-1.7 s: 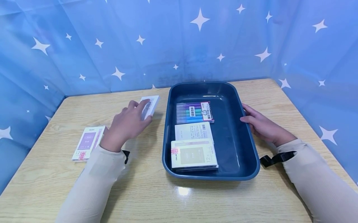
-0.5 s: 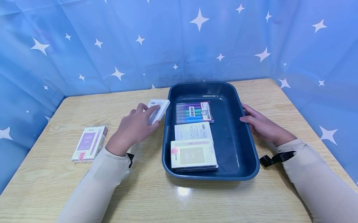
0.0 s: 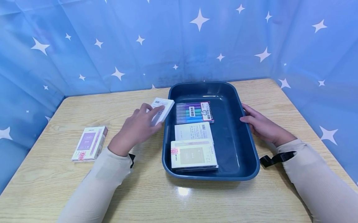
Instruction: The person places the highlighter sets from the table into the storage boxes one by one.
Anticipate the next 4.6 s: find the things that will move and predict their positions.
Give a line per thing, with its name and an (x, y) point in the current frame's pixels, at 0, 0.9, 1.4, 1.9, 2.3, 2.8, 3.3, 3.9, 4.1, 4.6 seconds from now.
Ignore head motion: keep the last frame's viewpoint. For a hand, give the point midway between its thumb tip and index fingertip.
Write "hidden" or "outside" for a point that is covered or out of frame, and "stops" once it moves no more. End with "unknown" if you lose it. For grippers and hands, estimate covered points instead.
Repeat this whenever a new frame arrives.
white highlighter box with barcode: (160, 111) (166, 112) (166, 112) (166, 112) (166, 112) (167, 112) (167, 111) (168, 112) stops

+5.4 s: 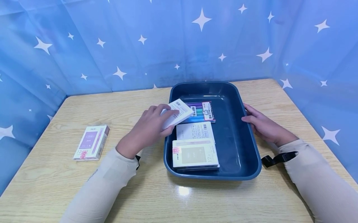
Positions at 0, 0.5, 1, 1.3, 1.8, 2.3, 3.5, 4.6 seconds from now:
white highlighter box with barcode: (176, 114) (184, 117) (186, 119) (188, 121) (189, 123) (190, 125) (190, 126) (192, 129)
left hand: (181, 118) (188, 123) (191, 125) (193, 126) (194, 131) (193, 134) stops

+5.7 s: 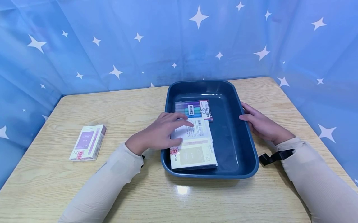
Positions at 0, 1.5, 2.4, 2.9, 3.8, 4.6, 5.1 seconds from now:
left hand: (191, 133) (192, 131) (188, 124) (174, 123) (151, 124) (119, 127) (106, 131)

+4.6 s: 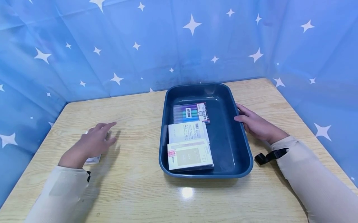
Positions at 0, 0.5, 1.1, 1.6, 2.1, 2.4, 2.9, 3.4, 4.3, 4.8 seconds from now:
purple and white highlighter box: (92, 149) (92, 149) (95, 146) (97, 145) (105, 141) (112, 137) (124, 129) (134, 125) (149, 119) (157, 116)
left hand: (120, 131) (107, 135) (105, 137) (106, 137) (114, 132) (120, 128) (131, 121) (140, 117) (155, 112) (165, 111)

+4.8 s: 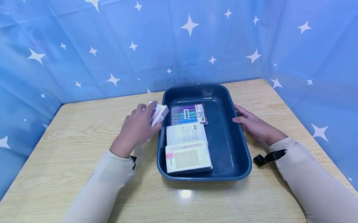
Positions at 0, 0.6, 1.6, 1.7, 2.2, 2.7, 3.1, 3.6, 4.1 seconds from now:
purple and white highlighter box: (155, 118) (157, 117) (160, 115) (161, 115) (163, 114) (163, 113) (164, 112) (167, 111) (171, 109)
left hand: (163, 112) (163, 114) (168, 114) (168, 114) (170, 114) (171, 115) (173, 114) (177, 113) (180, 111)

